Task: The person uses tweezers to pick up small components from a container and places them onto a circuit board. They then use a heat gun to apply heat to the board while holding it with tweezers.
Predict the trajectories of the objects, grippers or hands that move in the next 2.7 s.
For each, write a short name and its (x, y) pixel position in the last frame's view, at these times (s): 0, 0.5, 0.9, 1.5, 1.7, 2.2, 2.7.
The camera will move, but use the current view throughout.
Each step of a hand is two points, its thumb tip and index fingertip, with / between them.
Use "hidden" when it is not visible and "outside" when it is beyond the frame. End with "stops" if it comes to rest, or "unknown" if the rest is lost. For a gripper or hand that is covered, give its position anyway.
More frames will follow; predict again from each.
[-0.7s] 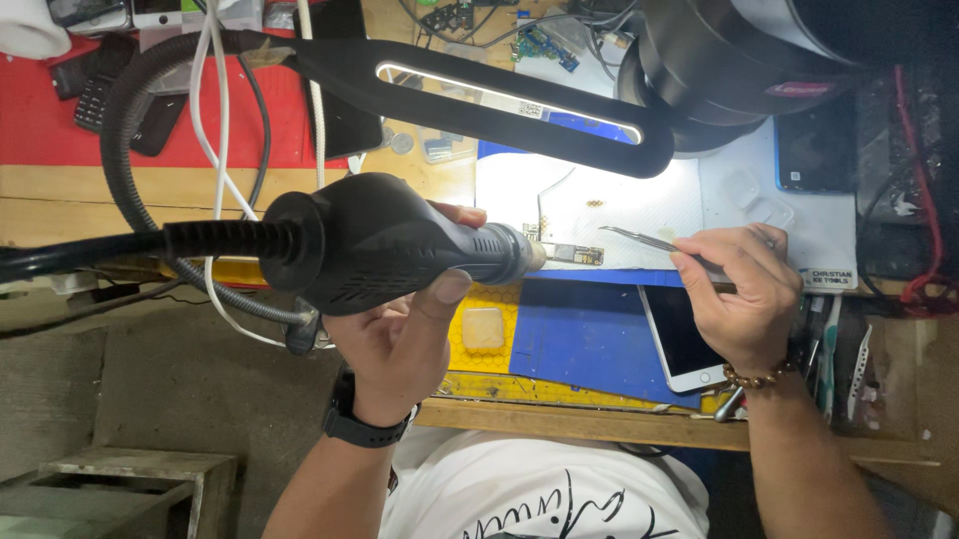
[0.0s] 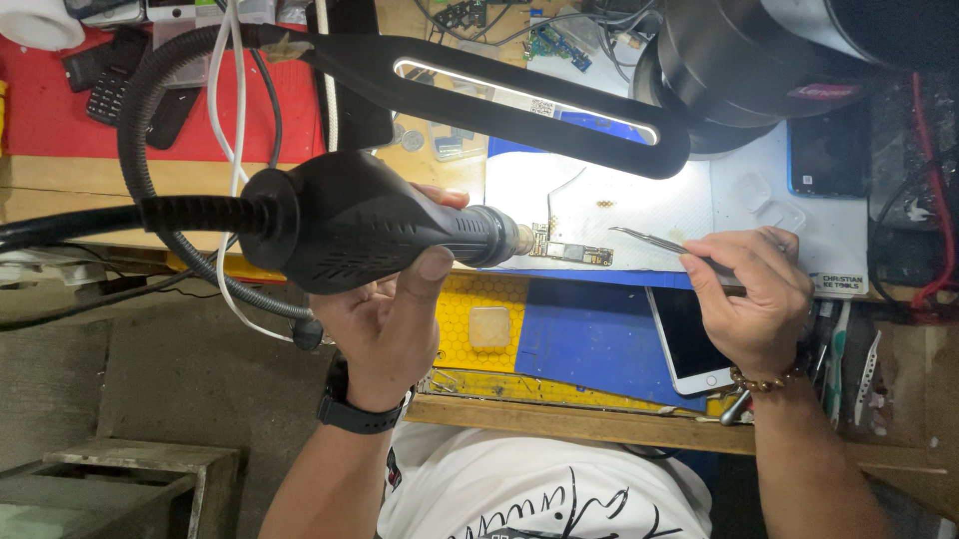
black heat gun: (367, 225) (368, 214) (374, 212) (387, 193) (377, 204) (375, 233) (429, 241)
left hand: (451, 257)/(430, 223) (451, 251)/(433, 219) (455, 247)/(435, 216) (469, 235)/(450, 201) (459, 240)/(440, 210) (463, 271)/(445, 237) (505, 279)/(485, 246)

